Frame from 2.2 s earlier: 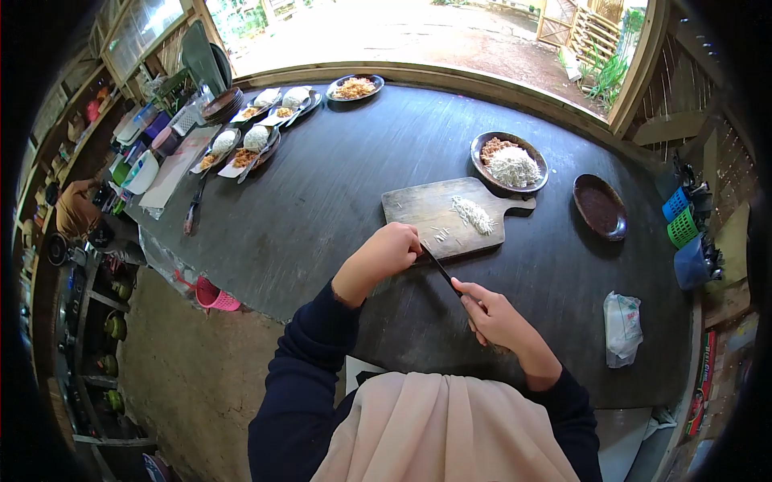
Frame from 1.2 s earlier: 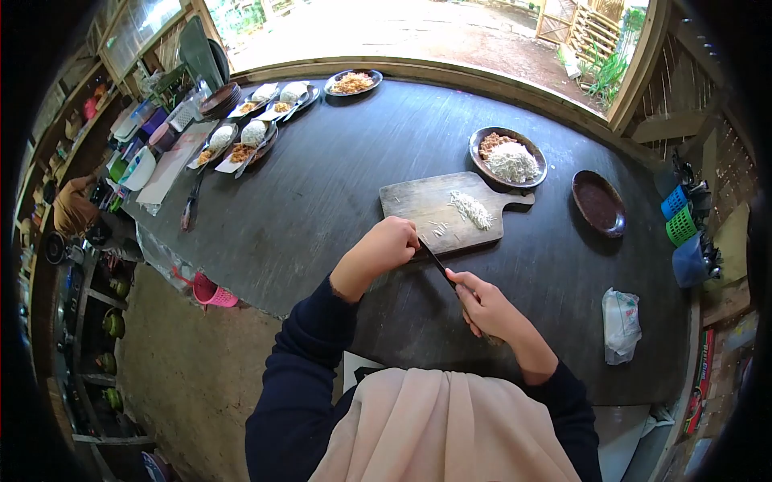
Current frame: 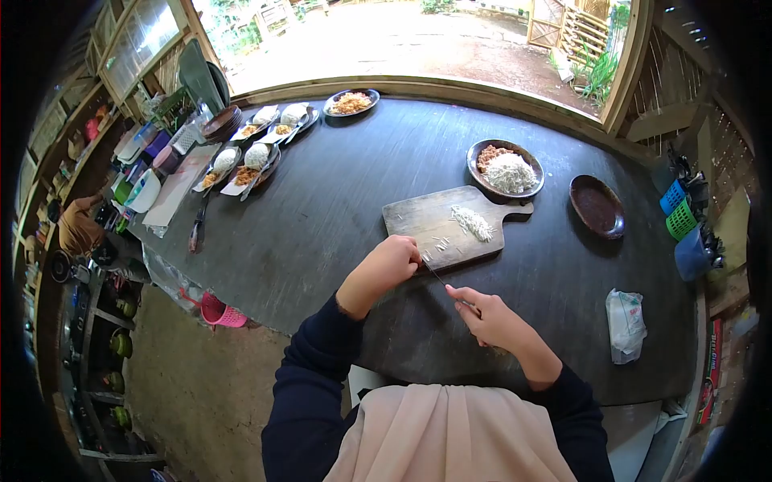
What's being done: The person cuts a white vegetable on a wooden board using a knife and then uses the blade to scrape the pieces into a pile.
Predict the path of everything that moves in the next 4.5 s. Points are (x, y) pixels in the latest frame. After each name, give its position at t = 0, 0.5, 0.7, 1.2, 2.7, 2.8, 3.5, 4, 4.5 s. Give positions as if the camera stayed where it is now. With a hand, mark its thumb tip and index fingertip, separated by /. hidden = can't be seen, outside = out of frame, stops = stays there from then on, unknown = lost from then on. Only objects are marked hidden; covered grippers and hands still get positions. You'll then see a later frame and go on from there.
right hand: (461, 308)/(449, 290) (462, 307)/(450, 291) (458, 302)/(447, 288) (467, 309)/(456, 294) (451, 300)/(442, 276) (451, 300)/(442, 276) (449, 304)/(441, 281) stops

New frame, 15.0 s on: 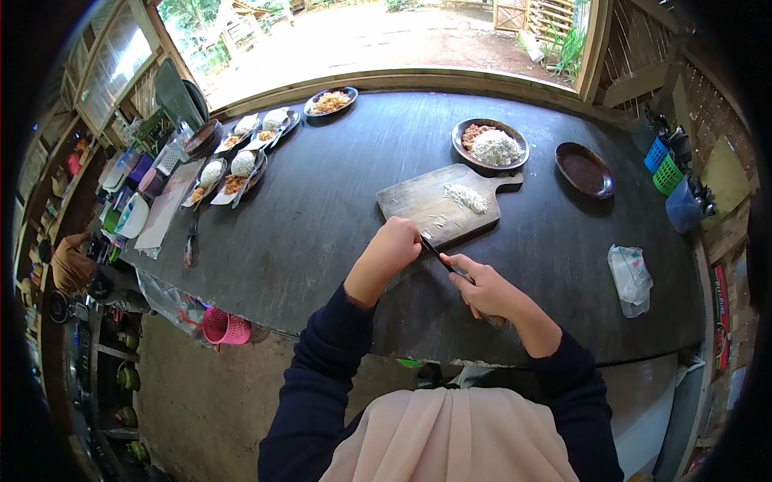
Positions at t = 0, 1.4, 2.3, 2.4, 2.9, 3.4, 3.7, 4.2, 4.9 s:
left hand: (414, 245)/(418, 241) (413, 249)/(419, 243) (416, 251)/(418, 247) (417, 251)/(418, 248) (418, 254)/(419, 252) (418, 265)/(418, 256) (417, 261)/(420, 254) (415, 261)/(420, 253) (415, 254)/(417, 252)

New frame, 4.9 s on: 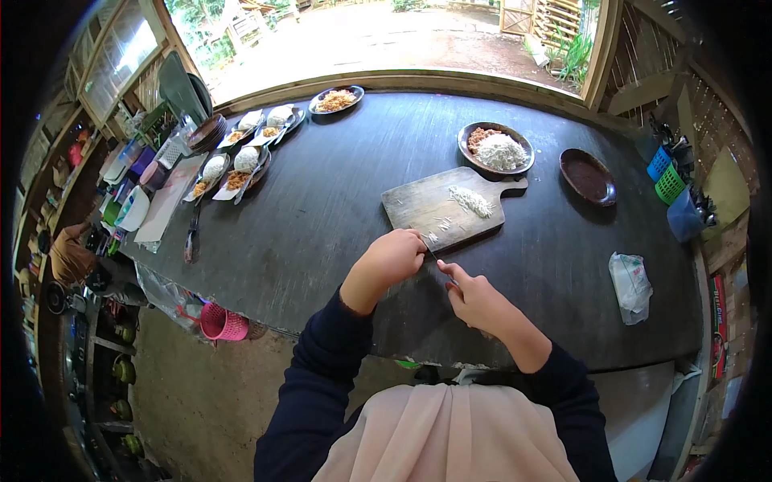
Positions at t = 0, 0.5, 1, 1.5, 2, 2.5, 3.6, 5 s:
right hand: (450, 287)/(441, 263) (454, 283)/(445, 262) (457, 280)/(447, 259) (454, 280)/(443, 257) (453, 279)/(443, 258) (452, 281)/(442, 260) (451, 281)/(441, 258) (444, 264)/(435, 248)

